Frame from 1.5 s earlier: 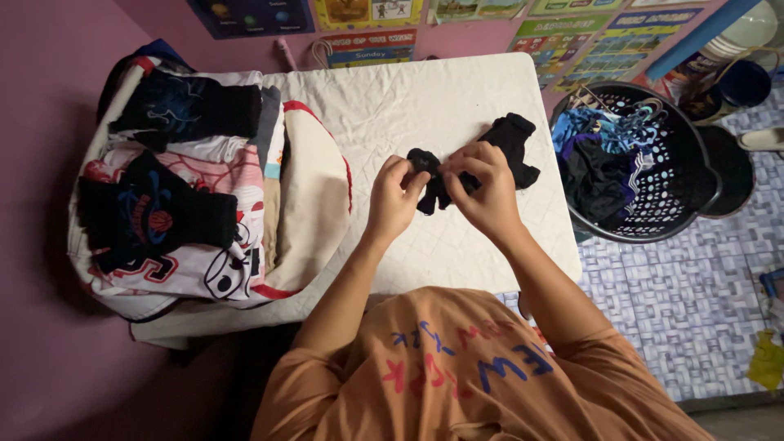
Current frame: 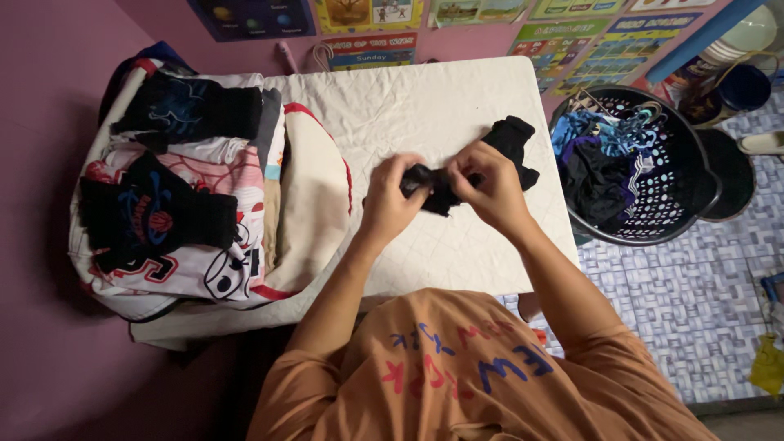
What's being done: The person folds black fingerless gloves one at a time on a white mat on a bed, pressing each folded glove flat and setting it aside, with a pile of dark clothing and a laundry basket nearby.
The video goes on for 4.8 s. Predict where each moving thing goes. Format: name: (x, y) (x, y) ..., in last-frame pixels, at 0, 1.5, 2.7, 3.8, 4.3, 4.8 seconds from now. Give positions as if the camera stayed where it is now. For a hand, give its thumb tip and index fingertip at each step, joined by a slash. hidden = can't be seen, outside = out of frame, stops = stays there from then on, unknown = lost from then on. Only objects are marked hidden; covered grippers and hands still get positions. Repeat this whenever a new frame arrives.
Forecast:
black fingerless glove: (432, 190) (432, 186) (452, 191) (452, 182) (446, 205) (452, 208)
left hand: (423, 182)/(420, 164) (431, 185)/(426, 185) (439, 179)/(435, 179) (444, 175)/(437, 176) (438, 176)/(435, 175) (445, 180)/(436, 179)
right hand: (451, 173)/(456, 172) (440, 180)/(442, 178) (495, 163)/(478, 166) (459, 171)/(460, 174) (456, 177)/(458, 173) (469, 174)/(459, 179)

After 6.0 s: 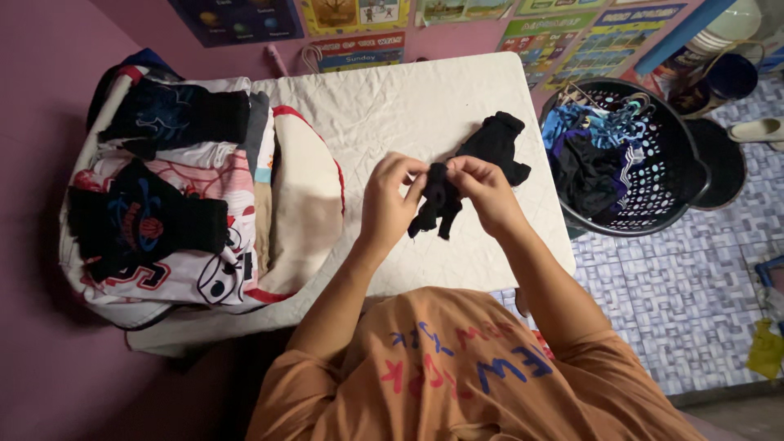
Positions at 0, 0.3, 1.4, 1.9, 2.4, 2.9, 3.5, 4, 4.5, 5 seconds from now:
black fingerless glove: (437, 201) (433, 198) (405, 229) (386, 241) (404, 177) (414, 169) (395, 159) (395, 161) (396, 170) (397, 163)
left hand: (425, 177)/(421, 168) (427, 178)/(422, 176) (411, 171)/(413, 171) (395, 244)/(372, 219) (382, 175)/(389, 171) (388, 170)/(403, 166) (375, 167)/(383, 158) (375, 171)/(386, 161) (376, 175)/(388, 164) (380, 171)/(395, 164)
right hand: (452, 172)/(447, 175) (445, 182)/(447, 182) (422, 190)/(422, 188) (405, 236)/(406, 221) (433, 198)/(422, 191) (434, 206)/(435, 187) (422, 212)/(431, 192) (423, 199)/(429, 191) (416, 204)/(419, 191) (410, 194)/(416, 180)

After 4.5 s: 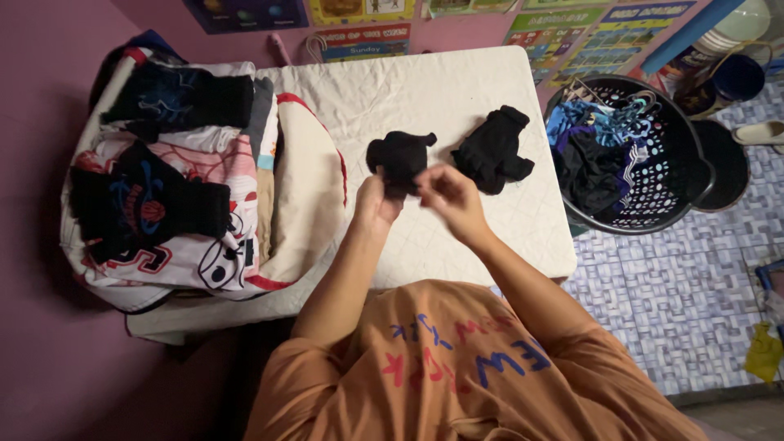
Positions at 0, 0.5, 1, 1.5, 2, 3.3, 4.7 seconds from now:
black fingerless glove: (399, 159) (402, 152) (405, 156) (409, 171) (416, 201) (420, 185) (387, 170)
left hand: (379, 164)/(392, 153) (384, 160)/(399, 154) (405, 161)/(392, 150) (418, 170)/(413, 166) (409, 159)/(408, 172) (406, 150)/(408, 141) (395, 182)/(378, 157)
right hand: (420, 193)/(424, 179) (415, 182)/(422, 168) (418, 176)/(423, 170) (426, 168)/(421, 171) (422, 176)/(426, 167) (432, 171)/(424, 167) (481, 152)/(490, 134)

